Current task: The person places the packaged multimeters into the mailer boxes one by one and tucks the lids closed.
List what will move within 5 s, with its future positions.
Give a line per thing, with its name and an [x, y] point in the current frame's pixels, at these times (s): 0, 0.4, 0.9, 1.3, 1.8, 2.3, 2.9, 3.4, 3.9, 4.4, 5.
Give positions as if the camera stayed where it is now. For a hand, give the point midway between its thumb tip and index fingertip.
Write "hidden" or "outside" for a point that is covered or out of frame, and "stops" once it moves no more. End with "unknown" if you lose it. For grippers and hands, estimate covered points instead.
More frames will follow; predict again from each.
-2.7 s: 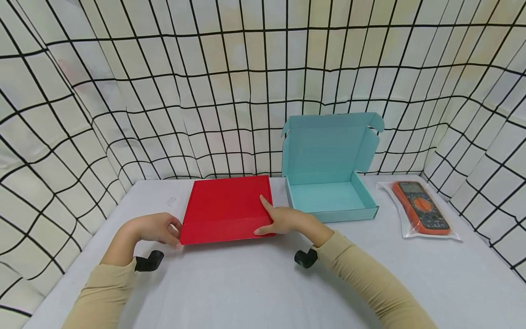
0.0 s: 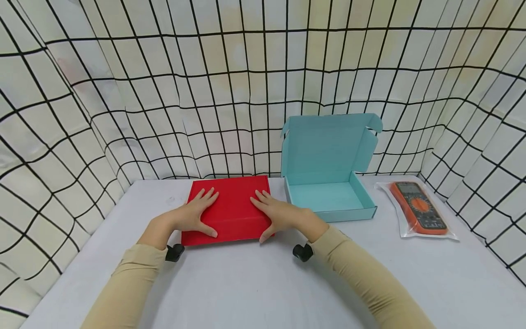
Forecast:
left hand: [210, 212] [208, 215] [209, 215] [207, 216] [207, 214] [208, 214] [212, 205] [232, 186] [261, 181] [278, 200] [283, 205]
right hand: [245, 218] [245, 218] [246, 216] [247, 217] [247, 215] [247, 215] [252, 209] [275, 192] [315, 174] [358, 164] [388, 181]

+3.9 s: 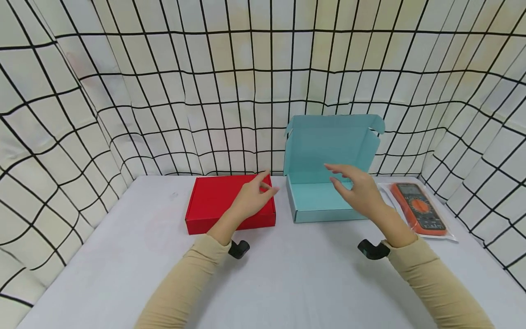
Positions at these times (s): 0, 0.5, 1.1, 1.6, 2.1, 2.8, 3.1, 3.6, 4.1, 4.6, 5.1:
orange multimeter in clear bag: [418, 208] [418, 208] [418, 208] [415, 208] [416, 207] [424, 198] [423, 192] [406, 185] [382, 180] [359, 179] [347, 176]
left hand: [264, 179] [281, 197] [285, 203] stops
right hand: [318, 173] [360, 164] [389, 182] [392, 194] [393, 194] [401, 184] [397, 179] [380, 175] [357, 176] [336, 177] [326, 180]

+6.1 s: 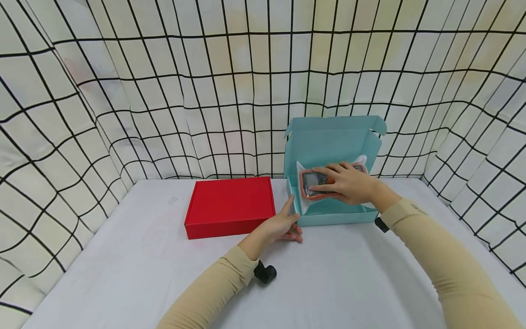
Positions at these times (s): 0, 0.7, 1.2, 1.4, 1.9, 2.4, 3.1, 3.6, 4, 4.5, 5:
orange multimeter in clear bag: [330, 184] [325, 190] [324, 193] stops
left hand: [286, 205] [287, 205] [286, 205] [287, 205] [286, 204] [287, 204] [284, 189] [261, 167] [266, 159] [275, 159] [280, 164]
right hand: [309, 192] [303, 198] [301, 199] [302, 199] [304, 197] [303, 199] [322, 182] [362, 154] [367, 146] [368, 145] [361, 156]

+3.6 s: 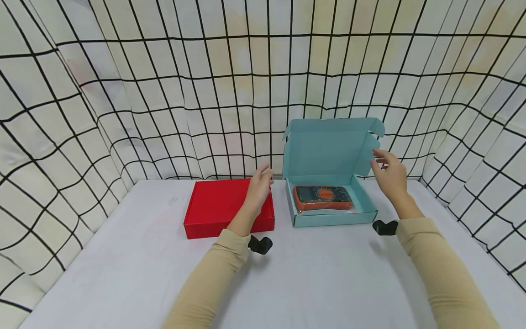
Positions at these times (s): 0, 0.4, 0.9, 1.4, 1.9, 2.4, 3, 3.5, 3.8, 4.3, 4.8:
light blue mailer box: [330, 183] [330, 183] [331, 183] [332, 186] [333, 187] [334, 191] [332, 193] stops
left hand: [261, 167] [266, 160] [274, 160] [279, 164] [280, 167] [279, 171] [276, 174] [282, 174] [284, 174] [284, 178] [288, 193]
right hand: [361, 155] [365, 148] [366, 146] [359, 157] [360, 162] [366, 172] [364, 173] [371, 171] [371, 168] [365, 170] [360, 183]

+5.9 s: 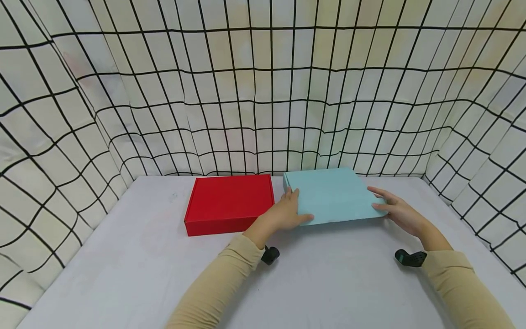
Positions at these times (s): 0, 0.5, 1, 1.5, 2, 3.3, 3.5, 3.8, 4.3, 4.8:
right hand: [358, 196] [356, 200] [360, 204] [362, 211] [362, 217] [361, 208] [354, 199] [344, 195] [343, 196] unknown

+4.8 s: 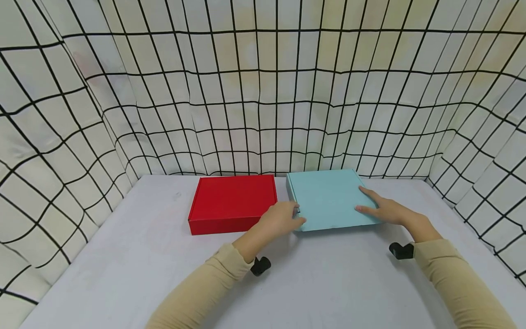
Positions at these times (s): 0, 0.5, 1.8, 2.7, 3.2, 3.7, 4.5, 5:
left hand: [291, 213] [287, 221] [289, 220] [287, 221] [290, 225] [290, 227] [285, 215] [287, 212]

